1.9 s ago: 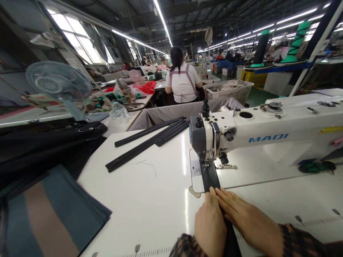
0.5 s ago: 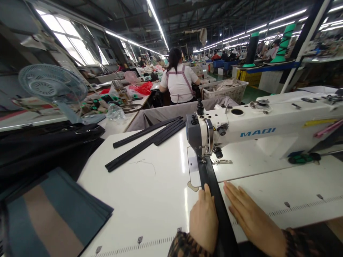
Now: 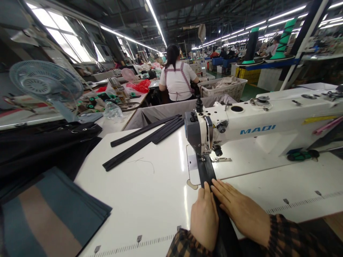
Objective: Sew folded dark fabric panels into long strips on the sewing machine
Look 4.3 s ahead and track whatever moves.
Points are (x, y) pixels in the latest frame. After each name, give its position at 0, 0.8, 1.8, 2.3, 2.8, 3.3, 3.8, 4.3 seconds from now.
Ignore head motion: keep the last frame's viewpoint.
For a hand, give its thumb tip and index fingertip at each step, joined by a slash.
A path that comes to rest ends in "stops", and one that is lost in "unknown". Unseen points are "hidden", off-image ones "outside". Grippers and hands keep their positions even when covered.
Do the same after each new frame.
folded black fabric strip: (213, 191) (211, 184) (209, 177) (209, 179) (209, 178) (209, 174) (203, 161) (204, 161)
left hand: (209, 199)/(208, 183) (211, 201)/(212, 184) (208, 202)/(210, 179) (215, 207)/(218, 203) (212, 204)/(215, 204) (211, 194)/(212, 178) (202, 180)/(208, 176) (198, 175)/(205, 173)
right hand: (225, 203)/(212, 188) (222, 203)/(210, 190) (221, 202)/(211, 183) (226, 209)/(217, 203) (221, 210)/(216, 210) (219, 202)/(215, 204) (212, 177)/(211, 180) (210, 173)/(208, 174)

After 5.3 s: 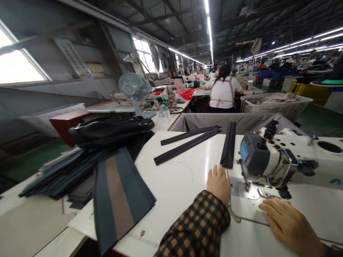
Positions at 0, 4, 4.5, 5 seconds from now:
teal fabric panel with brown stripe: (118, 194) (273, 247) (284, 252) (284, 252)
left hand: (231, 183)/(230, 174) outside/(253, 251) unknown

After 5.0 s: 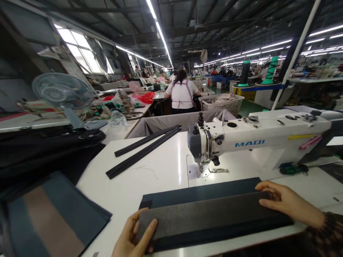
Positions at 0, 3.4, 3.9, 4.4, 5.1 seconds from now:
gray rectangular strip: (206, 216) hidden hidden (217, 210) (217, 210)
right hand: (264, 205)/(258, 193) (195, 167)/(197, 170) (196, 167)/(196, 171) (212, 192)/(212, 195) (209, 175)/(209, 176)

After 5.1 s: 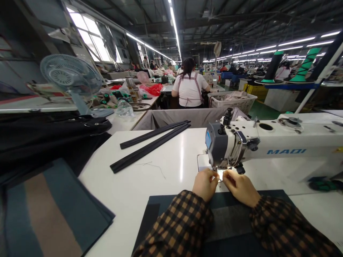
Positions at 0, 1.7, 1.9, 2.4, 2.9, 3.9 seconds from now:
pink-handled thread snips: hidden hidden (237, 177) (229, 178) (226, 179) (225, 175)

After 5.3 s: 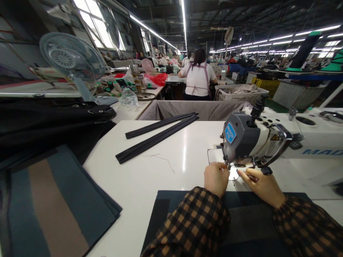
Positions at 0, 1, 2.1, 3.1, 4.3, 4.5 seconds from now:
pink-handled thread snips: (250, 176) (242, 172) (242, 172) (249, 189) (244, 172) (243, 172)
left hand: (226, 170)/(229, 170) (227, 169)/(231, 171) (228, 174)/(230, 169) (236, 182)/(237, 187) (224, 172)/(225, 170) (224, 173)/(225, 171)
right hand: (241, 175)/(251, 183) (237, 172)/(236, 170) (240, 174)/(240, 175) (240, 186)/(242, 192) (239, 172)/(235, 171) (238, 173)/(234, 170)

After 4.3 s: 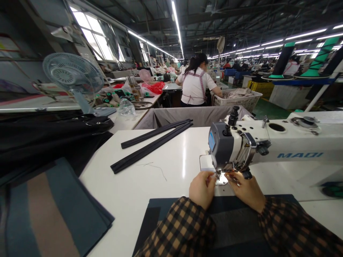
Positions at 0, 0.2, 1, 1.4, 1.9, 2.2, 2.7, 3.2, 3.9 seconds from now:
pink-handled thread snips: (234, 178) (232, 178) (231, 180) (231, 180) (230, 178) (229, 179) (233, 185) (223, 181) (223, 186)
left hand: (214, 179)/(215, 176) (214, 180)/(216, 177) (213, 183)/(217, 180) (214, 183)/(217, 180) (214, 183)/(217, 180) (214, 183)/(217, 181) (213, 186)/(216, 180) (212, 183)/(213, 185) (212, 183)/(214, 182)
right hand: (228, 179)/(225, 177) (227, 179)/(225, 177) (226, 181)/(224, 177) (227, 181)/(224, 177) (227, 179)/(225, 176) (226, 181)/(222, 176) (228, 189)/(227, 176) (226, 186)/(229, 188) (226, 190)/(228, 193)

